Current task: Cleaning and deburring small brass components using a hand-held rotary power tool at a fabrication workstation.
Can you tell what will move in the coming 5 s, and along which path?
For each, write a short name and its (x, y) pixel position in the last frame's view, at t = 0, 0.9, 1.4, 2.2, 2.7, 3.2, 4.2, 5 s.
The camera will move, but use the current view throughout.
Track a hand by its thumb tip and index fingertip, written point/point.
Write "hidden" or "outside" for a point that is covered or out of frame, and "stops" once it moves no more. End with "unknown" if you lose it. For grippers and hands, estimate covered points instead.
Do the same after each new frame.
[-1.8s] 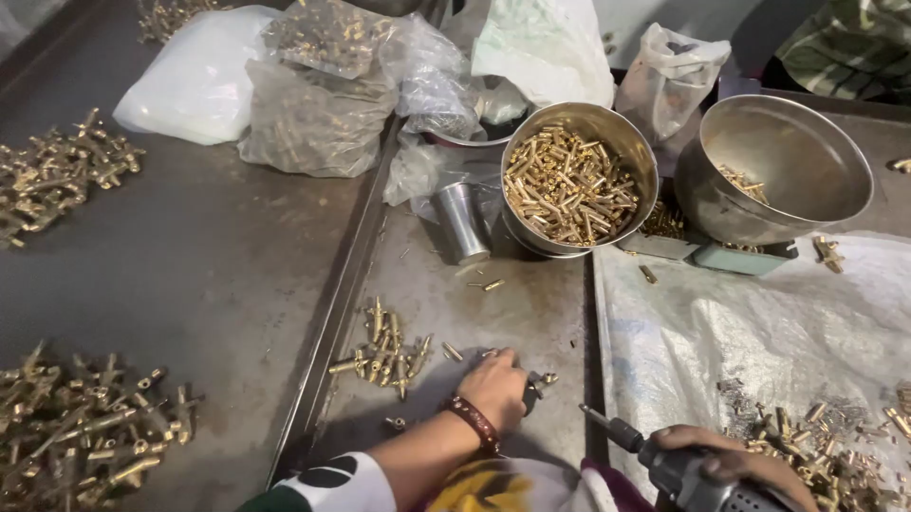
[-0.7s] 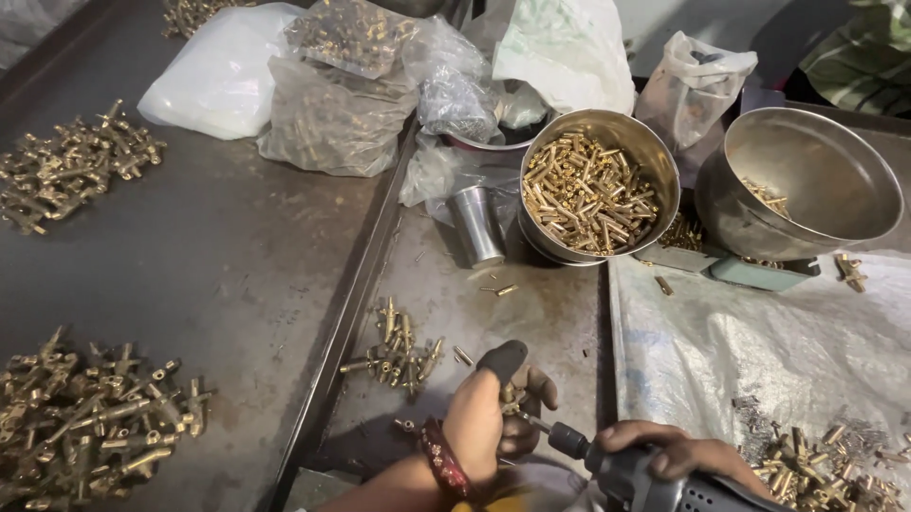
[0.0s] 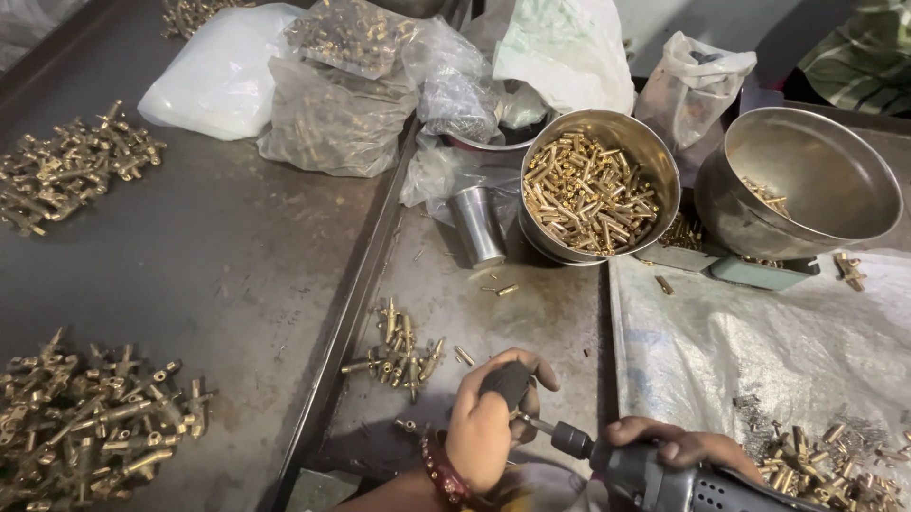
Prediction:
grey hand-held rotary power tool: (662, 478) (711, 436) (625, 488) stops
small brass valve fitting: (515, 412) (480, 394) (502, 481) (429, 439) (287, 456) (228, 469) (342, 429) (376, 435)
left hand: (515, 376)/(545, 386) (481, 350)/(516, 366) (491, 404)/(531, 459) (403, 480)/(422, 434) (266, 442)/(289, 430) (244, 470)/(240, 438) (316, 446)/(340, 413) (324, 484)/(362, 435)
right hand: (698, 481)/(662, 455) (684, 420)/(654, 418) (582, 483)/(568, 443) (454, 420)/(459, 457) (442, 388)/(432, 406) (450, 438)/(460, 409) (352, 444)/(357, 417) (402, 419)/(394, 454)

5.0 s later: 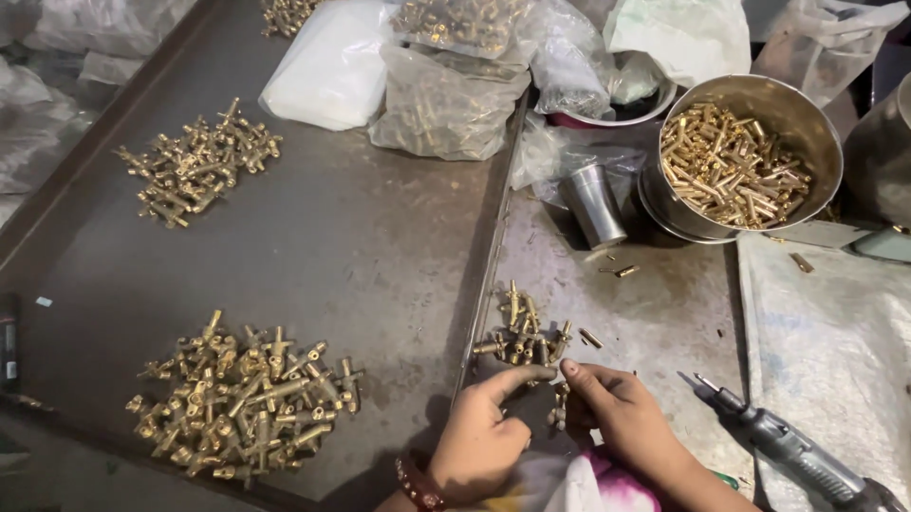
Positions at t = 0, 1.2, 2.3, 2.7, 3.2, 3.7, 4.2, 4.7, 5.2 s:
small brass valve fitting: (555, 378) (542, 358) (537, 379) (540, 392) (541, 390) (540, 388) (538, 395) (535, 391) (460, 344)
left hand: (522, 419)/(552, 376) (518, 410)/(530, 344) (524, 406)/(540, 362) (536, 419)/(515, 321) (542, 420)/(516, 324) (538, 413)/(532, 352) (539, 426)/(534, 363) (512, 428)/(527, 357) (496, 379)/(511, 362)
right hand: (572, 366)/(562, 399) (574, 348)/(566, 353) (569, 387)/(566, 392) (573, 379)/(547, 384) (574, 373)/(550, 386) (572, 374)/(562, 398) (575, 384)/(572, 417) (578, 385)/(571, 416) (574, 385)/(565, 390)

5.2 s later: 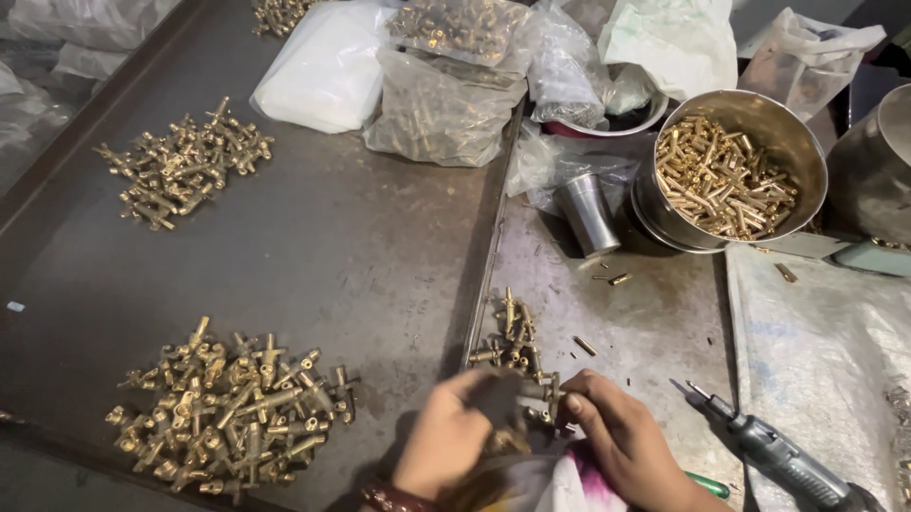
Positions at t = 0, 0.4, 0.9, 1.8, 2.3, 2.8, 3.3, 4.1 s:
grey hand-held rotary power tool: (783, 459) (783, 459) (783, 459) (823, 439) (766, 472) (708, 477) (757, 499) outside
small brass valve fitting: (461, 360) (414, 330) stops
small brass valve fitting: (507, 438) (378, 362) stops
small brass valve fitting: (541, 397) (550, 397) (527, 388) (513, 378) (502, 381) (499, 388) (506, 401) (534, 414)
left hand: (498, 396)/(513, 378) (477, 357)/(486, 337) (531, 405)/(541, 372) (511, 348)/(538, 341) (497, 336)/(522, 354) (494, 357)/(518, 359) (488, 336)/(534, 389) (512, 352)/(553, 405)

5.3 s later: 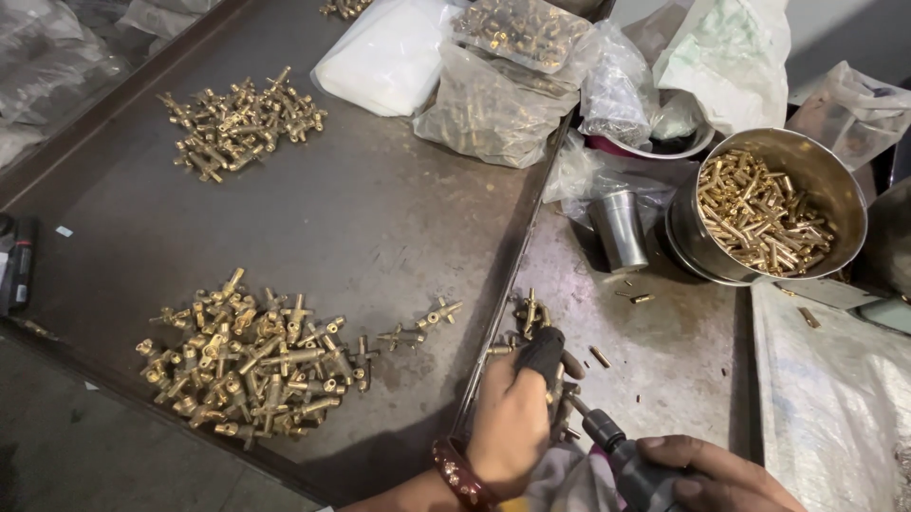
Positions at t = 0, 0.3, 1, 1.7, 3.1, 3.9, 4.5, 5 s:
grey hand-held rotary power tool: (648, 484) (660, 479) (664, 488) (656, 492) (664, 494) (646, 492) stops
left hand: (545, 354)/(577, 380) (544, 357)/(573, 371) (546, 367)/(575, 381) (556, 396)/(585, 390) (552, 362)/(581, 387) (569, 400)/(590, 392) (563, 371)/(594, 389) (562, 375)/(592, 386)
right hand: (678, 479)/(650, 453) (710, 490)/(684, 464) (711, 488)/(694, 481) (687, 496)/(663, 467) (713, 490)/(686, 476) (691, 484)/(662, 476) (694, 495)/(665, 480) (685, 490)/(660, 473)

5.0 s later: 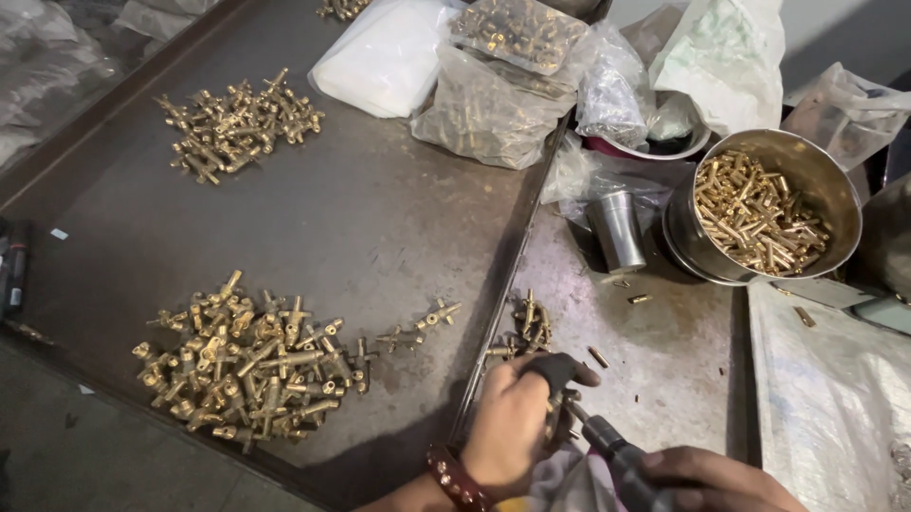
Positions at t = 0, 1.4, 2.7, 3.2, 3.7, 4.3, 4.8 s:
grey hand-held rotary power tool: (641, 485) (631, 478) (728, 429) stops
small brass valve fitting: (559, 402) (548, 397) (548, 412) (574, 402) (587, 403) (591, 406) (578, 424)
left hand: (556, 372)/(586, 382) (544, 357)/(582, 362) (546, 345)/(594, 370) (542, 377)/(568, 392) (575, 409)/(591, 410) (563, 429)/(593, 406) (562, 412)/(572, 396)
right hand: (681, 484)/(655, 468) (670, 487)/(643, 476) (662, 407)/(646, 390) (605, 410)/(602, 410) (616, 405)/(598, 418) (617, 403)/(601, 426) (598, 437)/(577, 427)

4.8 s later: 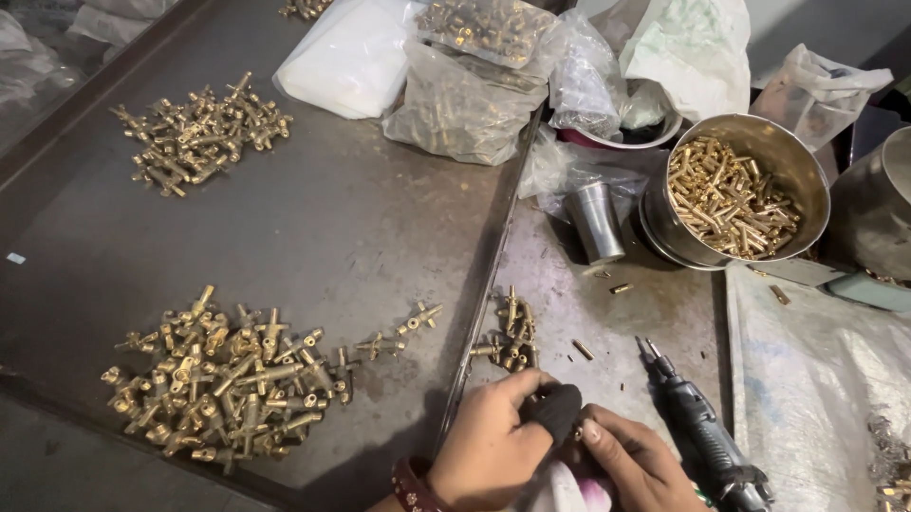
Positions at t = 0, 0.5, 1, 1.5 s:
small brass valve fitting: (569, 422) (452, 341) hidden hidden
left hand: (552, 413)/(562, 396) (488, 369)/(494, 336) (436, 320)/(434, 287) (373, 228)/(371, 226)
right hand: (591, 433)/(570, 424) (647, 419)/(632, 440) (610, 423)/(609, 433) (602, 433)/(609, 440)

